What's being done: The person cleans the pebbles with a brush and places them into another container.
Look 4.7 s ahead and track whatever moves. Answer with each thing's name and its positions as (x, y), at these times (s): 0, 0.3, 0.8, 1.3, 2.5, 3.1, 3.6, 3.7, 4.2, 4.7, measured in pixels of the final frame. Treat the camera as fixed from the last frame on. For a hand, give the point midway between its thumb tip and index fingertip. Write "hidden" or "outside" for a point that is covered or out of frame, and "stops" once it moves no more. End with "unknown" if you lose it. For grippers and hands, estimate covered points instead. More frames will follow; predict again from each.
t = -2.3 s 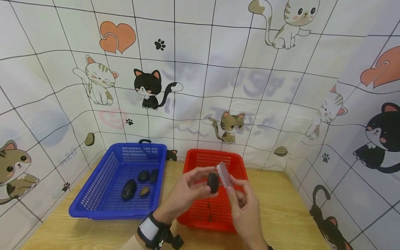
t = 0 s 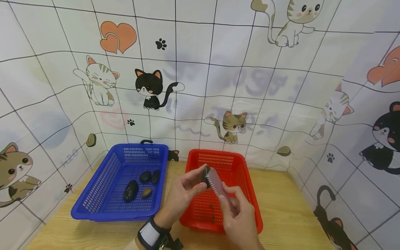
dark oval pebble: (206, 177) (212, 183) (213, 186) (213, 186) (212, 185) (207, 181) (207, 179) (207, 179) (209, 182) (207, 179)
left hand: (211, 175) (215, 180) (217, 182) (217, 182) (215, 180) (212, 177) stops

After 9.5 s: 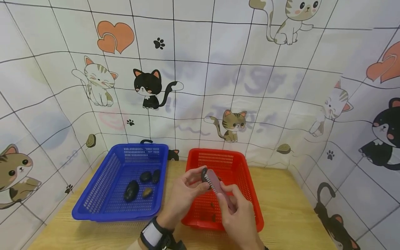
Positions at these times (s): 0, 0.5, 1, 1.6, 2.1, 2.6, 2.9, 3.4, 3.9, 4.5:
dark oval pebble: (204, 175) (203, 174) (209, 180) (209, 179) (210, 183) (209, 179) (211, 184) (209, 184) (209, 185) (206, 178)
pink cleaning brush: (216, 184) (215, 185) (222, 183) (221, 182) (216, 179) (221, 184) (218, 179) (216, 180) (216, 180) (239, 174)
right hand: (220, 191) (219, 192) (225, 189) (224, 189) (223, 185) (226, 191) (224, 186) (222, 187) (223, 186) (244, 179)

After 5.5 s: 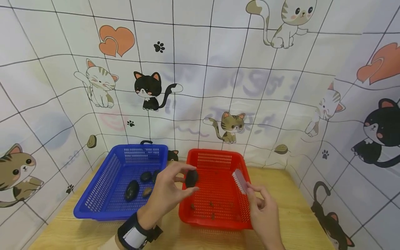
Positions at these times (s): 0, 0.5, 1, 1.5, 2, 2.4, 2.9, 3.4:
dark oval pebble: (192, 178) (162, 164) (143, 158) hidden hidden hidden hidden (129, 181)
pink cleaning brush: (242, 183) (239, 189) (239, 189) (241, 188) (238, 190) (236, 190) (232, 182) (227, 179)
left hand: (199, 178) (169, 164) (149, 161) (135, 175) (140, 172) (153, 167) (167, 169) (177, 181)
right hand: (248, 187) (246, 193) (245, 193) (247, 192) (243, 195) (241, 195) (238, 185) (231, 184)

